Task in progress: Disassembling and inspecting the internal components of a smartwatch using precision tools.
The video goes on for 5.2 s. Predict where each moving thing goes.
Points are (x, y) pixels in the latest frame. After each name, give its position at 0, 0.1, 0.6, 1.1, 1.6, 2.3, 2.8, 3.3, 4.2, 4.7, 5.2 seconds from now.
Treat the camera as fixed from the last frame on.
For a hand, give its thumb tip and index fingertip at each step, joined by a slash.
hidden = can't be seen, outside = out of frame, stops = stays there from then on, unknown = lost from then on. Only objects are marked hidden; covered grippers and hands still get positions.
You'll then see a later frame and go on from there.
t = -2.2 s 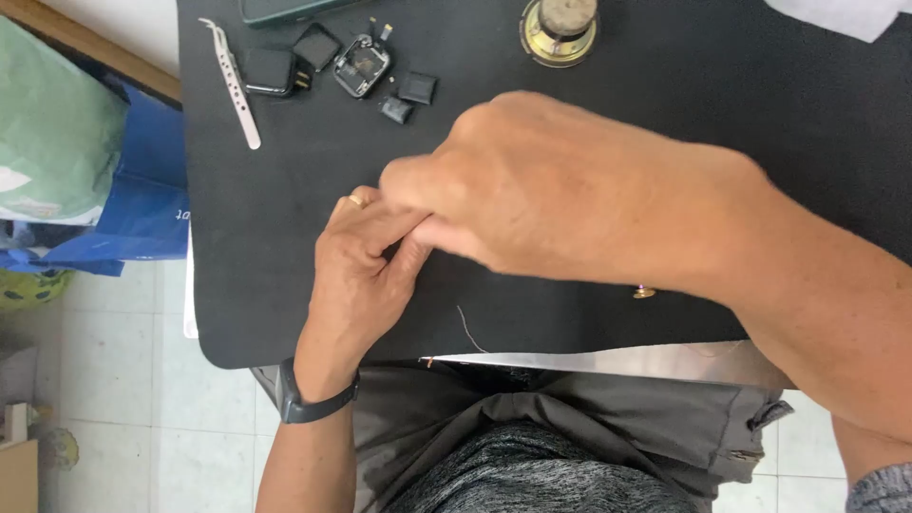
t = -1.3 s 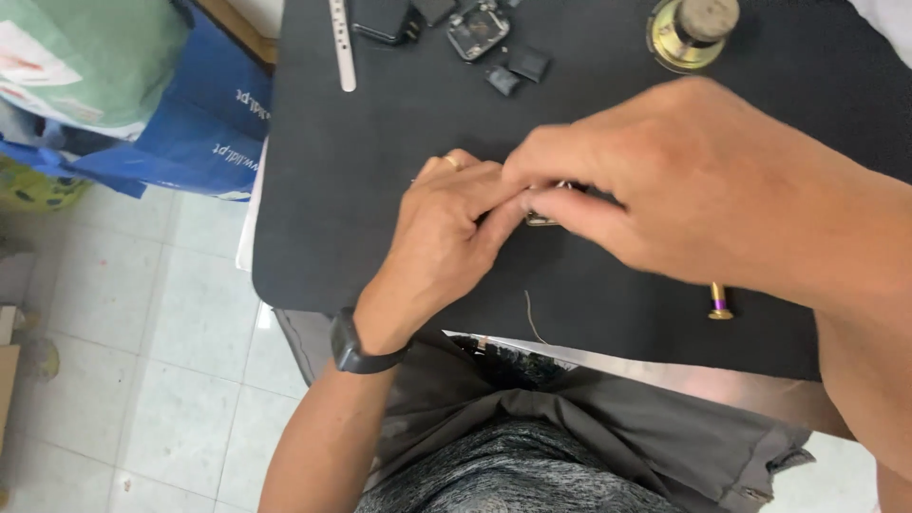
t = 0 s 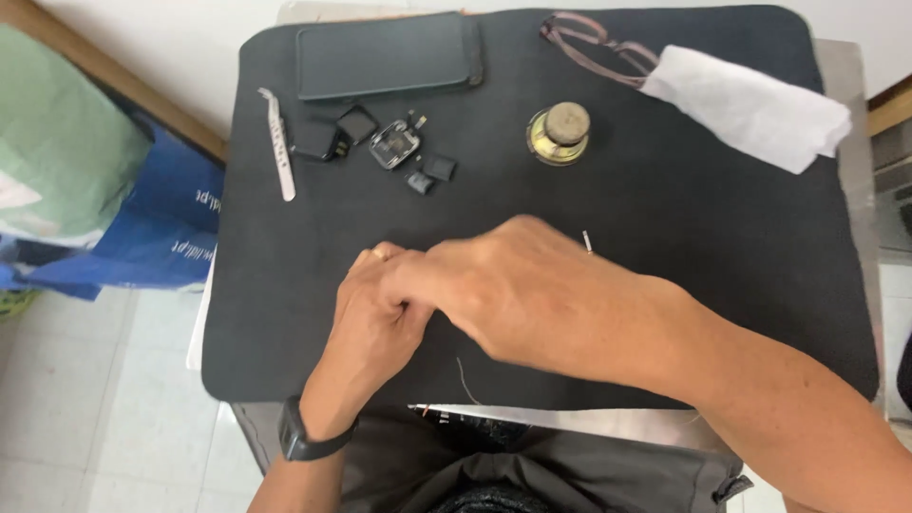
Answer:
left hand: (425, 280)/(430, 284) (435, 279)/(438, 293) (432, 277)/(457, 256) (435, 275)/(458, 266) (438, 275)/(434, 296) (436, 275)/(422, 304) (436, 277)/(454, 273) (435, 276)/(428, 301) (436, 274)/(435, 291) (434, 272)/(426, 301) (435, 273)/(434, 294)
right hand: (459, 284)/(384, 299) (436, 278)/(420, 273) (422, 277)/(400, 247) (436, 273)/(420, 266) (451, 285)/(384, 296) (463, 275)/(394, 292) (448, 275)/(437, 271) (455, 302)/(384, 275) (456, 269)/(393, 278) (467, 265)/(399, 271) (435, 293)/(391, 260)

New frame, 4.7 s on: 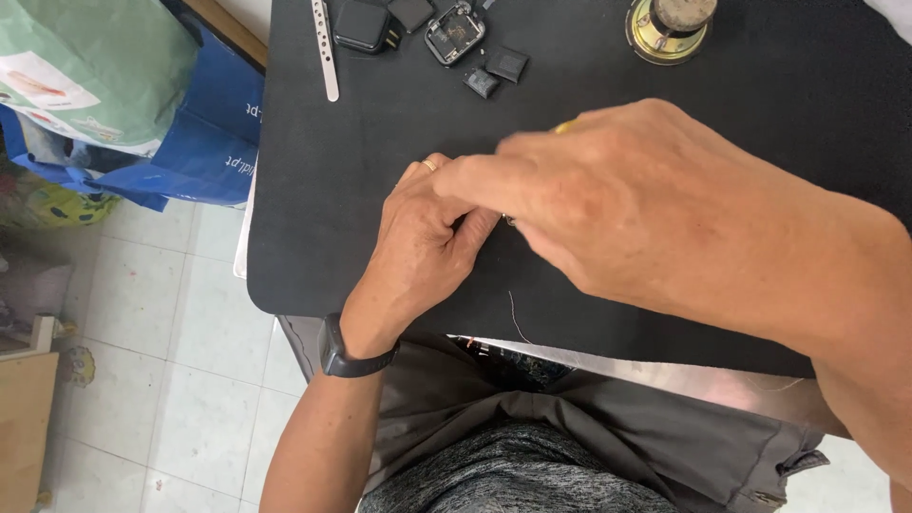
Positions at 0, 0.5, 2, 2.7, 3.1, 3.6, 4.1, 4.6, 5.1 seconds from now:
left hand: (496, 194)/(484, 228) (497, 195)/(494, 220) (500, 209)/(520, 197) (510, 209)/(517, 209) (511, 207)/(521, 206) (509, 208)/(523, 202) (511, 208)/(526, 199) (512, 208)/(524, 202) (507, 208)/(525, 194)
right hand: (543, 183)/(460, 185) (500, 215)/(452, 170) (506, 180)/(471, 179) (535, 203)/(464, 194) (536, 206)/(474, 195) (533, 200)/(472, 193) (522, 210)/(465, 186) (499, 208)/(472, 180) (516, 215)/(500, 183)

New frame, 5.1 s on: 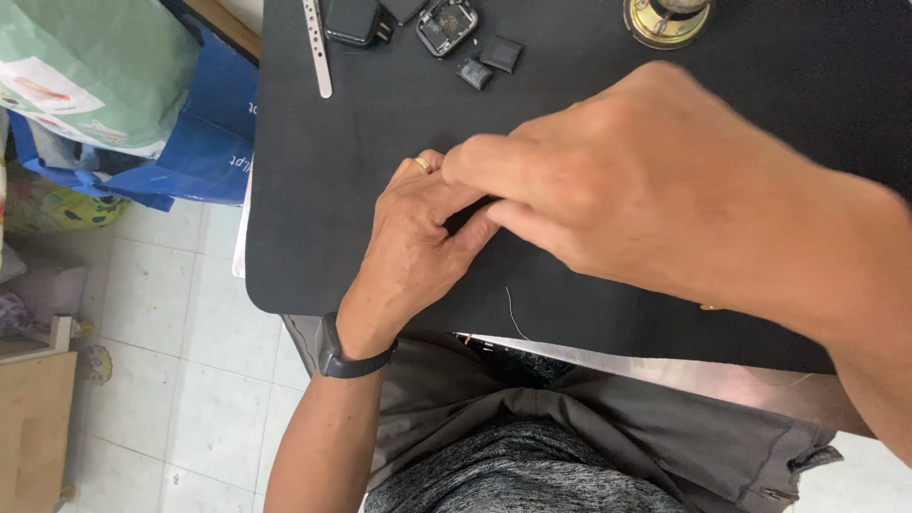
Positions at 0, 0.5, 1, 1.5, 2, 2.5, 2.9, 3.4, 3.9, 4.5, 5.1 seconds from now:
open gold smartwatch case: (514, 195) (516, 193) (518, 192) (516, 193) (517, 191) (515, 191) (517, 207) (517, 195) (521, 214) (511, 216) (522, 182)
left hand: (503, 202)/(521, 187) (510, 205)/(513, 198) (507, 206)/(517, 190) (513, 205)/(519, 192) (505, 205)/(522, 178) (511, 202)/(527, 178) (503, 193)/(518, 201) (497, 192)/(523, 178) (499, 195)/(506, 205) (503, 196)/(521, 182) (502, 196)/(523, 164)
right hand: (508, 209)/(490, 177) (522, 185)/(500, 171) (518, 189)/(490, 167) (517, 191)/(494, 169) (519, 172)/(564, 186) (518, 195)/(572, 193) (552, 206)/(475, 178) (502, 191)/(558, 190) (529, 242)/(447, 175) (514, 193)/(523, 187) (495, 185)/(547, 185)

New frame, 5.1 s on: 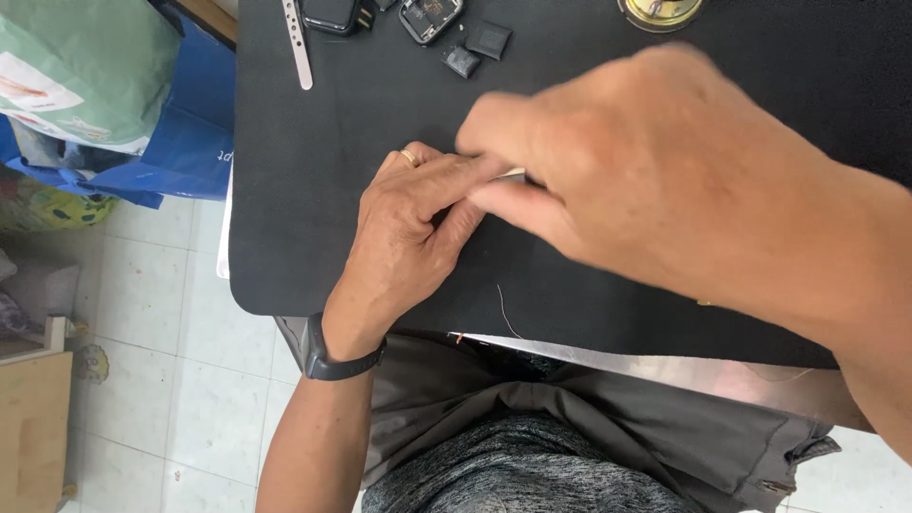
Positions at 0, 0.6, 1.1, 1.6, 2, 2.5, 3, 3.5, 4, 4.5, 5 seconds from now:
open gold smartwatch case: (512, 175) (500, 209) (505, 210) (505, 198) (510, 193) stops
black precision screwdriver: hidden hidden hidden hidden hidden hidden (568, 167) outside (795, 28) (739, 49) (739, 49)
gold precision screwdriver with purple band: (706, 301) (706, 301) (706, 301) (706, 301) (706, 301) (706, 301) (706, 301) (706, 301) (706, 301) (680, 192) (652, 209)
left hand: (490, 190)/(512, 156) (496, 190)/(514, 185) (489, 186)/(494, 208) (489, 186)/(511, 179) (494, 187)/(513, 154) (492, 187)/(506, 192) (497, 194)/(511, 161) (501, 194)/(521, 171) (494, 200)/(518, 166) stops
right hand: (481, 180)/(536, 178) (477, 172)/(539, 174) (549, 198)/(438, 196) (520, 197)/(418, 169) (509, 172)/(505, 151) (536, 199)/(451, 152) (553, 148)/(512, 122) (855, 1)/outside (772, 58)/(769, 29) (738, 280)/(674, 253) (687, 205)/(655, 183)

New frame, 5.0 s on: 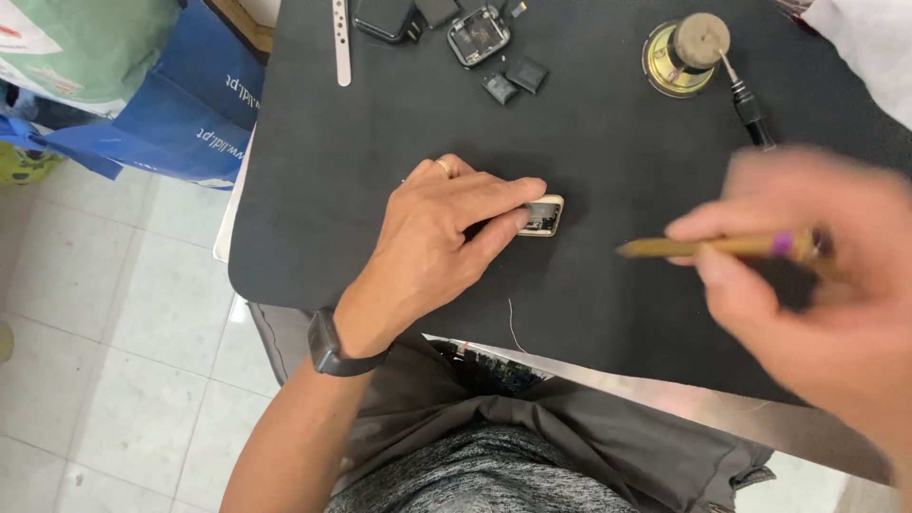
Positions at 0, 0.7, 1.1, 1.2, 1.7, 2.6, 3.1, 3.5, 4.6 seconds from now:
open gold smartwatch case: (539, 217) (536, 214) (538, 215) (538, 215) (520, 231) (521, 231) (521, 230) hidden hidden
gold precision screwdriver with purple band: (720, 247) (620, 213) (624, 218) (617, 222) hidden hidden hidden hidden hidden
left hand: (519, 210)/(541, 191) (520, 207)/(541, 187) (520, 207)/(541, 185) (521, 209)/(541, 186) (507, 208)/(512, 232) (516, 204)/(520, 213) (516, 207)/(523, 215) (522, 206)/(529, 209) (524, 221)/(529, 219)
right hand: (699, 249)/(674, 226) (610, 195)/(612, 186) (612, 190)/(606, 181) (608, 187)/(598, 192) (565, 216)/(492, 197) (524, 196)/(579, 211) (565, 216)/(502, 195) (539, 210)/(572, 217) (584, 214)/(501, 205)

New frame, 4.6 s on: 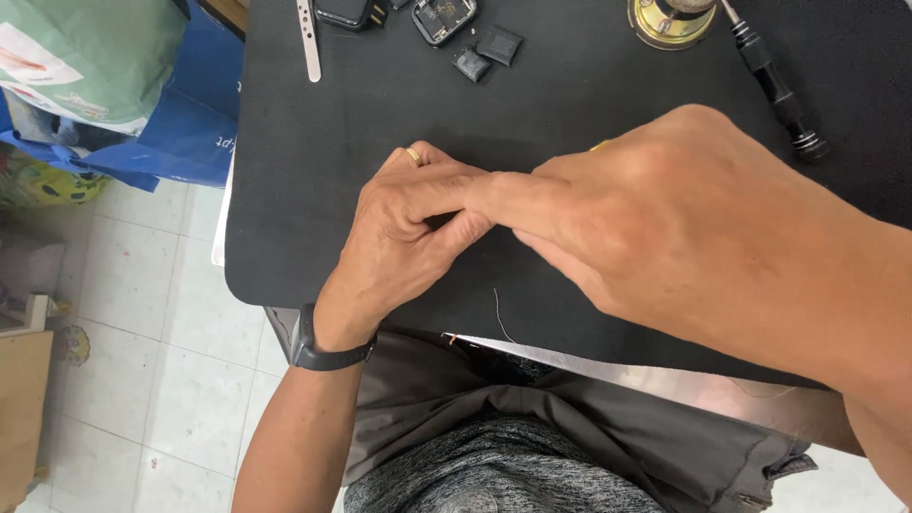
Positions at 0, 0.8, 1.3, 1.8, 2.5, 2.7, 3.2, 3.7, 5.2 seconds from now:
open gold smartwatch case: hidden (509, 216) (506, 218) (504, 220) (444, 160) (490, 164) (539, 197) (530, 192) (539, 204)
gold precision screwdriver with purple band: hidden hidden hidden hidden (556, 262) (541, 248) (587, 213) (591, 214) (593, 222)
left hand: (501, 207)/(509, 204) (500, 203)/(510, 202) (503, 209)/(512, 202) (498, 198)/(507, 202) (427, 168)/(388, 112) (458, 172)/(453, 128) (555, 239)/(515, 152) (554, 226)/(511, 167) (564, 240)/(526, 182)
right hand: (550, 197)/(454, 195) (530, 199)/(495, 200) (536, 203)/(458, 188) (526, 206)/(461, 188) (539, 207)/(504, 182) (525, 194)/(510, 199) (574, 168)/(546, 172) (578, 177)/(552, 172) (581, 183)/(557, 194)

